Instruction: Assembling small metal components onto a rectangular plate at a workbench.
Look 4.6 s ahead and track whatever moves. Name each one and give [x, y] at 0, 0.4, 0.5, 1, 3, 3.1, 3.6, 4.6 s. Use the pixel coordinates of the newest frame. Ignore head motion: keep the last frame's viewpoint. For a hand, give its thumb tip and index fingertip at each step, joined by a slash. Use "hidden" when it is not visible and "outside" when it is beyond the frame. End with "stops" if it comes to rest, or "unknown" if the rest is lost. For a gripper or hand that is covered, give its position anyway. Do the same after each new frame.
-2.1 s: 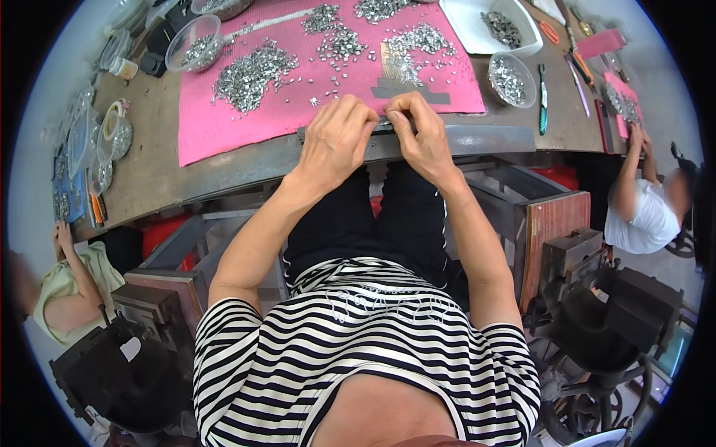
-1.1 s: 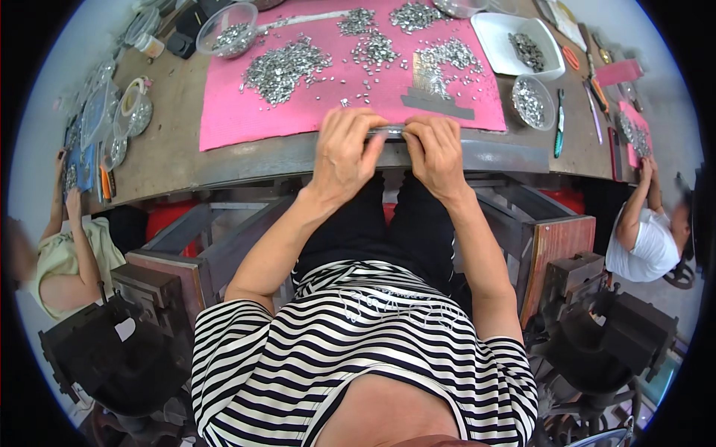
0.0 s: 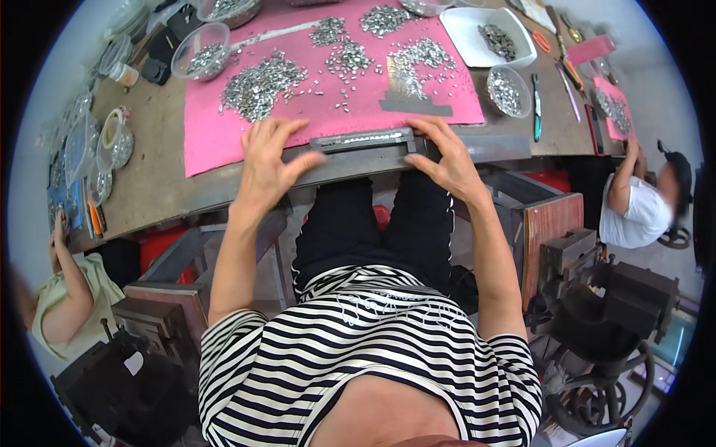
long hinged metal jig: [364, 144] [417, 146] [477, 164] [558, 254] [561, 262] [561, 263] [560, 262] [554, 266]
silver metal link strip: [364, 139] [433, 149] [493, 173] [569, 261] hidden hidden hidden hidden
left hand: [316, 151]/[306, 126] [378, 138]/[385, 115] [448, 145]/[459, 126] [577, 232]/[585, 234] [554, 288]/[582, 258] [555, 288]/[582, 258] [553, 289]/[580, 260] [561, 263]/[576, 256]
right hand: [411, 157]/[411, 123] [470, 190]/[490, 161] [511, 219]/[535, 199] [548, 277]/[562, 287] [616, 421]/[610, 422] [590, 429]/[587, 433] [633, 409]/[624, 417] unknown

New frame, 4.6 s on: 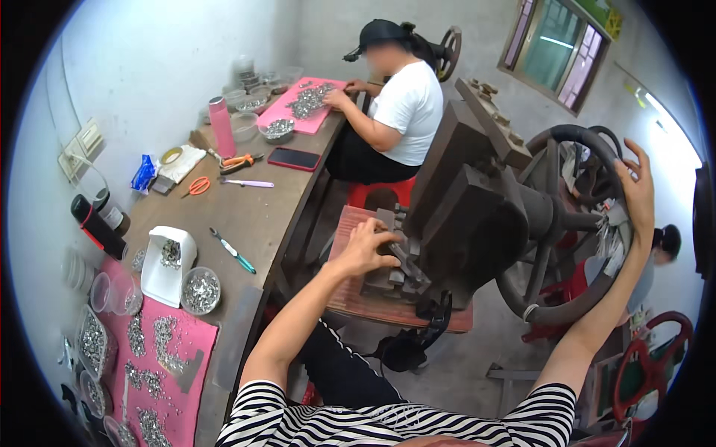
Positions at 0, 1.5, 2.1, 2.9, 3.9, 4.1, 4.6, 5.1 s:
long hinged metal jig: [405, 259] [211, 386] [209, 403] [210, 399] stops
black press handwheel: [565, 221] [523, 297] stops
silver metal link strip: hidden hidden [203, 401] [193, 389] [179, 355] hidden hidden hidden
left hand: [395, 263]/[397, 238] [210, 408]/[197, 400] outside [212, 418]/[190, 417] [182, 354]/[180, 353] [183, 388]/[183, 387] [205, 399]/[200, 399] [202, 401]/[195, 400]
right hand: [620, 161]/[627, 140] [219, 387]/[197, 370] [216, 386]/[201, 373] [196, 370]/[188, 374] [198, 331]/[196, 328] [198, 349]/[194, 346] [207, 388]/[203, 387] [188, 329]/[188, 325]

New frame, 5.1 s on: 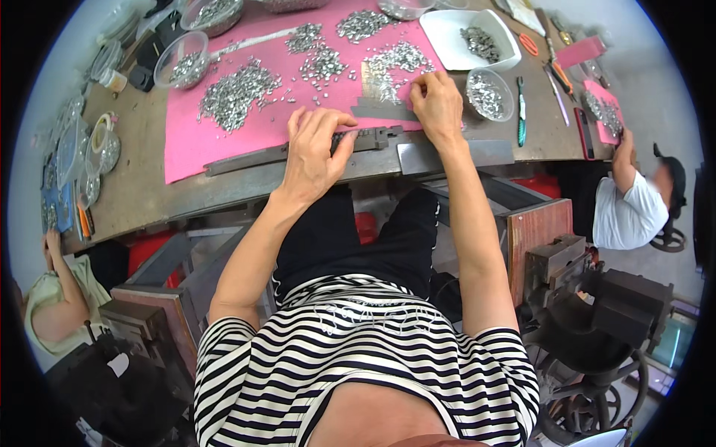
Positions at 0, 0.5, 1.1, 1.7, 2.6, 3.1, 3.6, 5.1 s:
long hinged metal jig: [360, 141] [336, 144] [329, 145] [329, 146] [332, 148] [318, 147] stops
left hand: [350, 137]/[349, 128] [313, 141]/[310, 134] [272, 127]/[269, 121] [277, 120]/[273, 115] [321, 145]/[318, 138] [273, 122]/[269, 98] [247, 131]/[246, 125] [267, 115]/[264, 112]
right hand: [415, 84]/[419, 83] [365, 137]/[367, 131] [367, 138]/[363, 132] [296, 96]/[292, 91] [337, 142]/[337, 134] [335, 139]/[333, 133] [286, 97]/[285, 93] [320, 113]/[317, 108]

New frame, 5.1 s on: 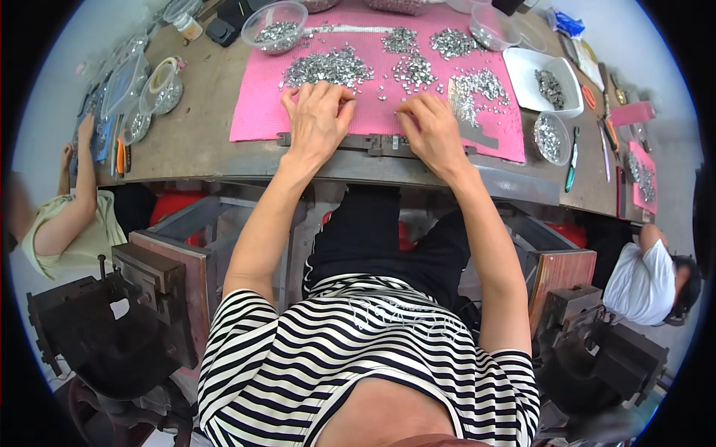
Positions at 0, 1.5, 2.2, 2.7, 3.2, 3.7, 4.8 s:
long hinged metal jig: [394, 146] [402, 148] [409, 148] [414, 148] [436, 150] [431, 149] [432, 153]
left hand: [351, 102]/[349, 99] [349, 96]/[346, 91] [342, 99]/[337, 97] [387, 121]/[388, 118] [420, 143]/[422, 140] [420, 143]/[421, 132] [410, 143]/[408, 137]
right hand: [403, 115]/[402, 110] [434, 151]/[432, 142] [449, 142]/[449, 136] [456, 140]/[458, 134] [456, 139]/[458, 133] [559, 135]/[561, 126] [497, 148]/[496, 142]

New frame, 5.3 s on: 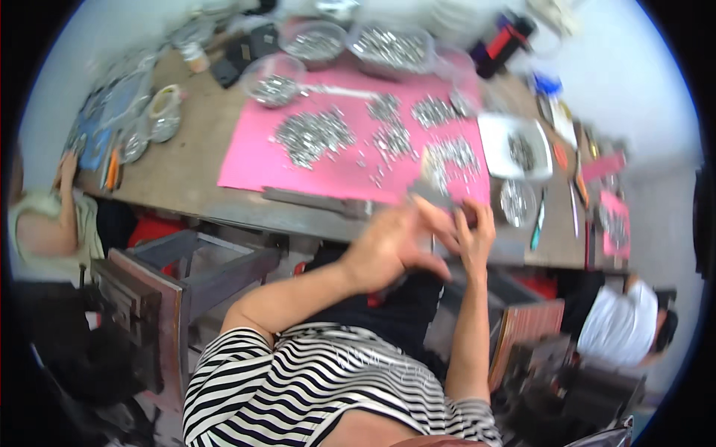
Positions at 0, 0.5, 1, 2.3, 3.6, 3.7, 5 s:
left hand: [408, 203]/[441, 228] [499, 339]/[572, 397] [491, 382]/[582, 419] [467, 307]/[592, 386] [400, 379]/[512, 423] [414, 350]/[506, 404] [225, 381]/[252, 431]

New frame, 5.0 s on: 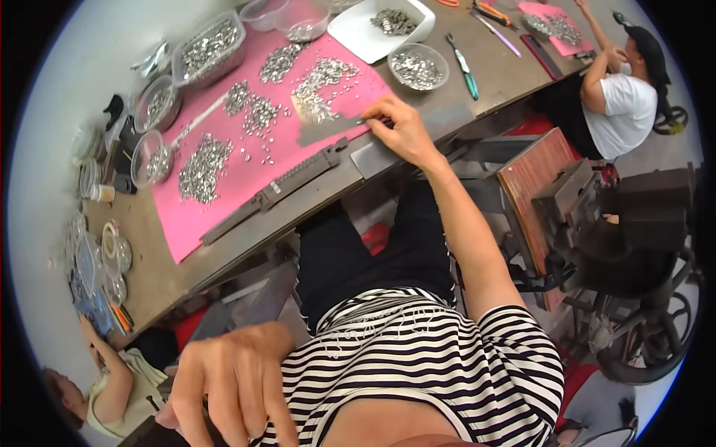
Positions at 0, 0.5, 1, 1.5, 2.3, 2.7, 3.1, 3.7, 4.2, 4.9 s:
left hand: [165, 409]/[217, 442] [272, 213]/[273, 208] [283, 199]/[264, 186] [277, 203]/[259, 188] [269, 161]/[265, 157] [270, 159]/[265, 157] [284, 184]/[277, 178] [289, 179]/[283, 173] [255, 161]/[251, 158] [259, 159]/[253, 159]
right hand: [372, 122]/[367, 115] [346, 133]/[348, 128] [332, 154]/[331, 148] [332, 149]/[329, 141] [275, 141]/[275, 134] [279, 142]/[280, 134] [298, 175]/[296, 168] [297, 157]/[290, 151] [279, 157]/[278, 151] [293, 160]/[287, 156]

